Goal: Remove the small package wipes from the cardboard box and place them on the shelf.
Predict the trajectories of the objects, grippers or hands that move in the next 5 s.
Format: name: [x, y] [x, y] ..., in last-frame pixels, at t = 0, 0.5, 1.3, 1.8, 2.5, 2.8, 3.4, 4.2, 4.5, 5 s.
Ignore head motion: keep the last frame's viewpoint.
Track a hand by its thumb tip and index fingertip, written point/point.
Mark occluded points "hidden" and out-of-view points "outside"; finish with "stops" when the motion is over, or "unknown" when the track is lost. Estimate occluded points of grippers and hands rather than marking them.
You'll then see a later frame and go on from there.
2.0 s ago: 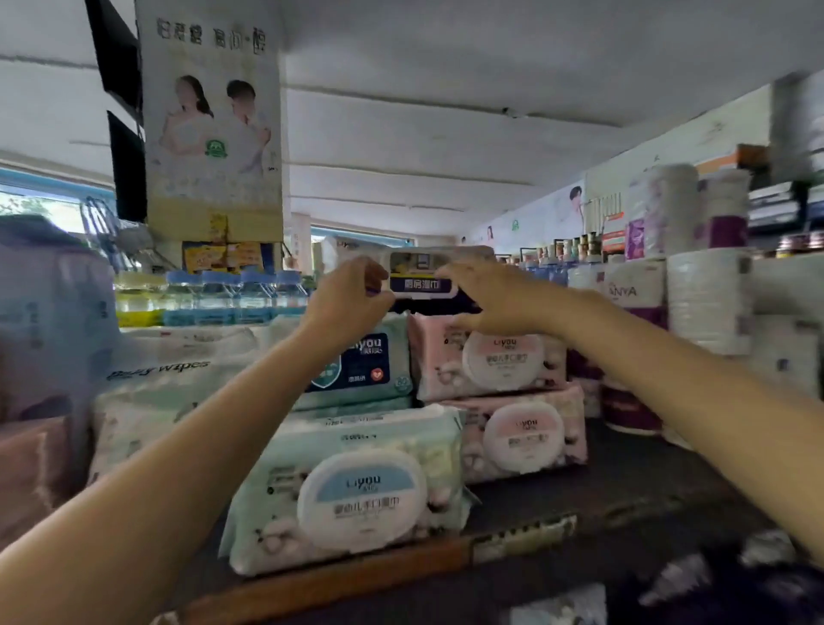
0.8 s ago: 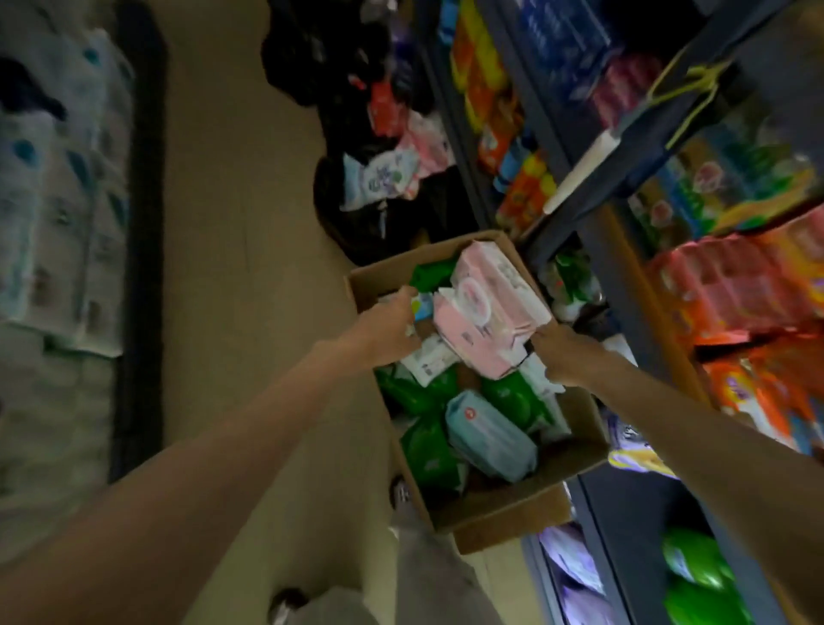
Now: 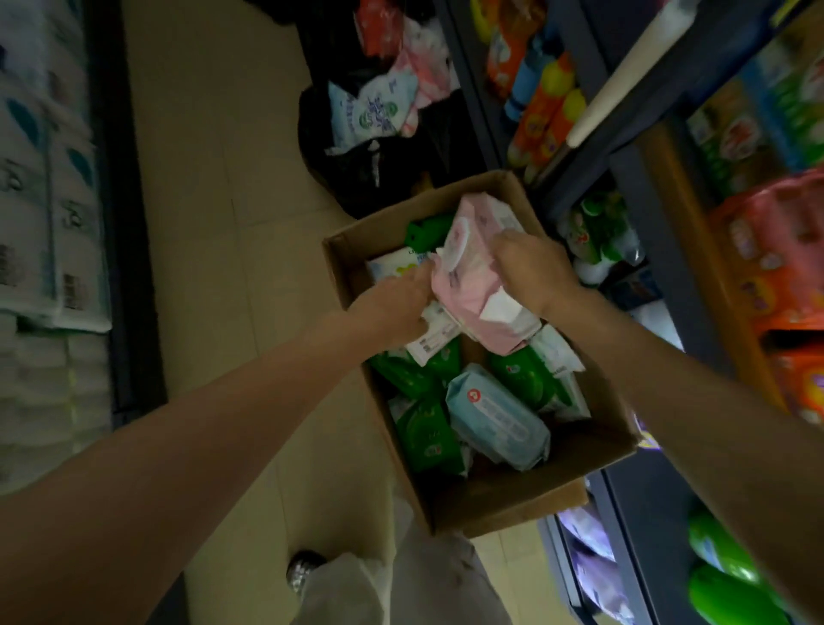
pink baby wipes pack: [479, 281] outside hidden hidden hidden hidden hidden hidden hidden hidden
left hand: [424, 315]/[433, 248] outside unknown

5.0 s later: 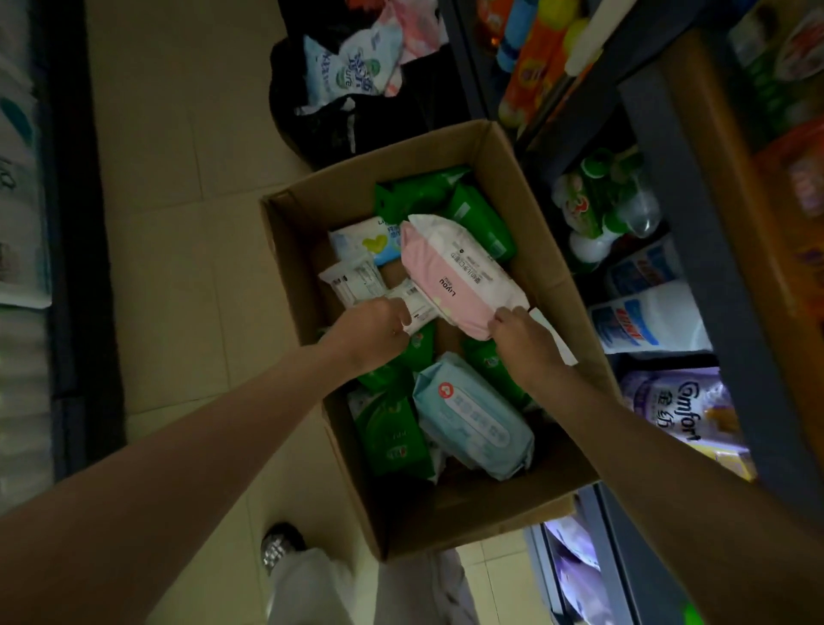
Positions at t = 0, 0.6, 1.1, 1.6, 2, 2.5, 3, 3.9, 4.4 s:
pink baby wipes pack: [461, 274] [442, 267] [365, 288] [203, 134] hidden hidden hidden hidden hidden
green wipes packet: [493, 367] [489, 361] [492, 360] [486, 329] stops
left hand: [400, 328]/[405, 315] [389, 333]/[390, 315] [351, 379]/[336, 250] [174, 202]/outside unknown
right hand: [512, 362]/[506, 345] [468, 314]/[461, 311] [377, 259]/[382, 224] [238, 240]/outside unknown

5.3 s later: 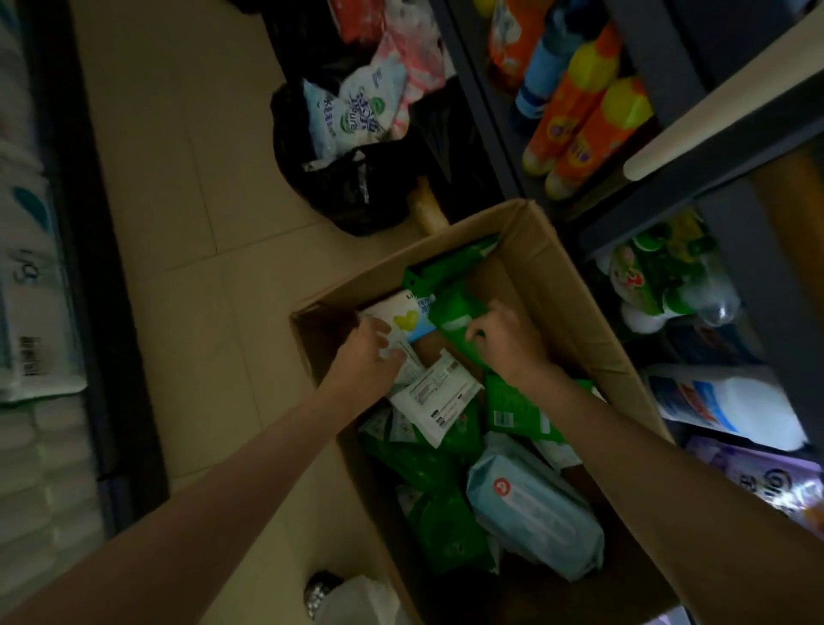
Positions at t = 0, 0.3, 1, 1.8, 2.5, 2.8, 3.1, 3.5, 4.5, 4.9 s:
green wipes packet: [461, 322] [396, 310] [288, 327] hidden hidden hidden hidden hidden hidden hidden
green wipes packet: [447, 267] [447, 267] [444, 309] hidden hidden hidden hidden hidden hidden hidden
left hand: [404, 343]/[392, 332] [382, 297]/[403, 296] [277, 335]/[258, 301] unknown
right hand: [479, 332]/[474, 333] [443, 303]/[436, 331] [434, 300]/[445, 286] unknown

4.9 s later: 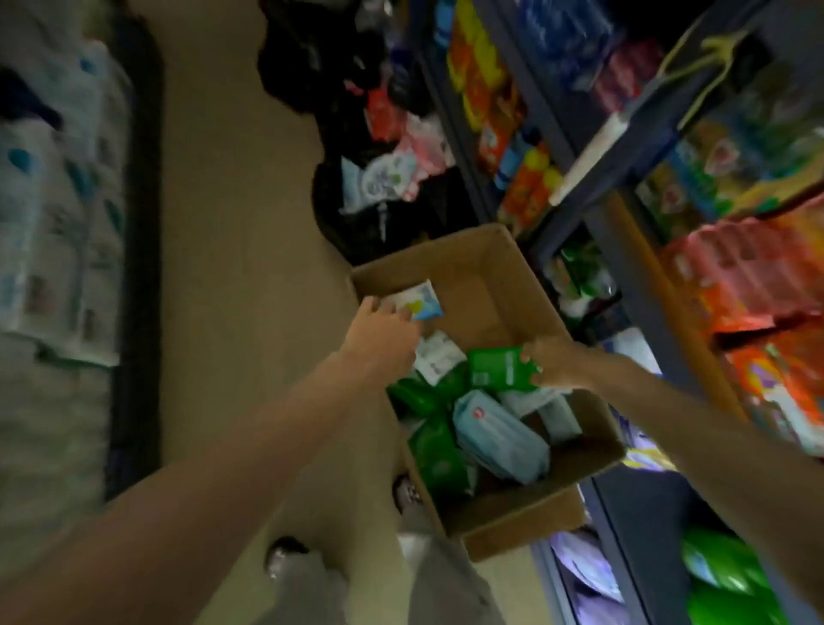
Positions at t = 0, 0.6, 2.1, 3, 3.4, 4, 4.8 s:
left hand: [407, 340]/[408, 321] [426, 378]/[406, 357] unknown
right hand: [534, 373]/[525, 356] [510, 392]/[489, 359] unknown

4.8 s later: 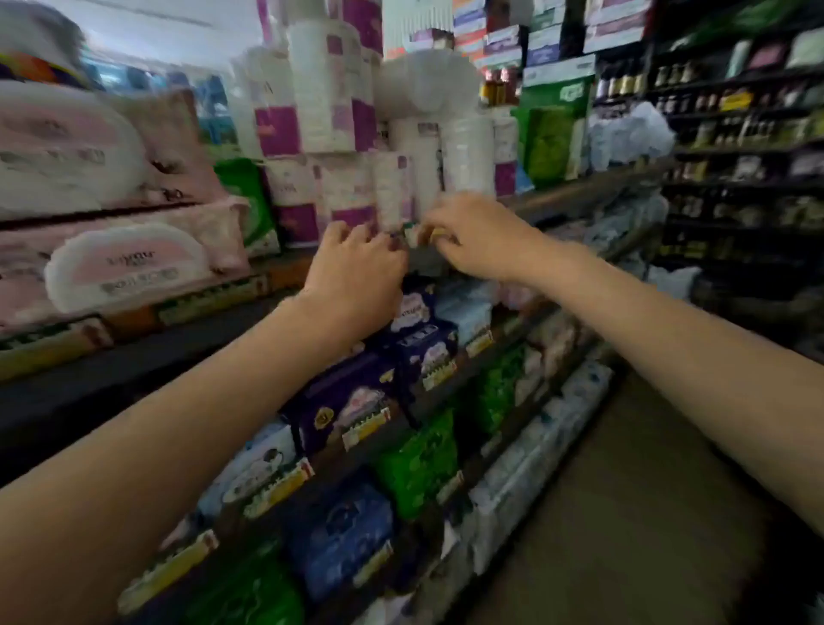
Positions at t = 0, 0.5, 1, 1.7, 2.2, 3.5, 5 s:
green wipes packet: hidden outside outside outside outside [433, 264] [273, 207]
green wipes packet: hidden outside outside outside outside [440, 263] [276, 210]
left hand: [397, 273]/[394, 254] outside outside outside outside [438, 305]/[388, 241] [355, 232]/[350, 214]
right hand: [434, 234]/[421, 241] outside outside outside outside [427, 301]/[449, 264] [364, 185]/[360, 188]

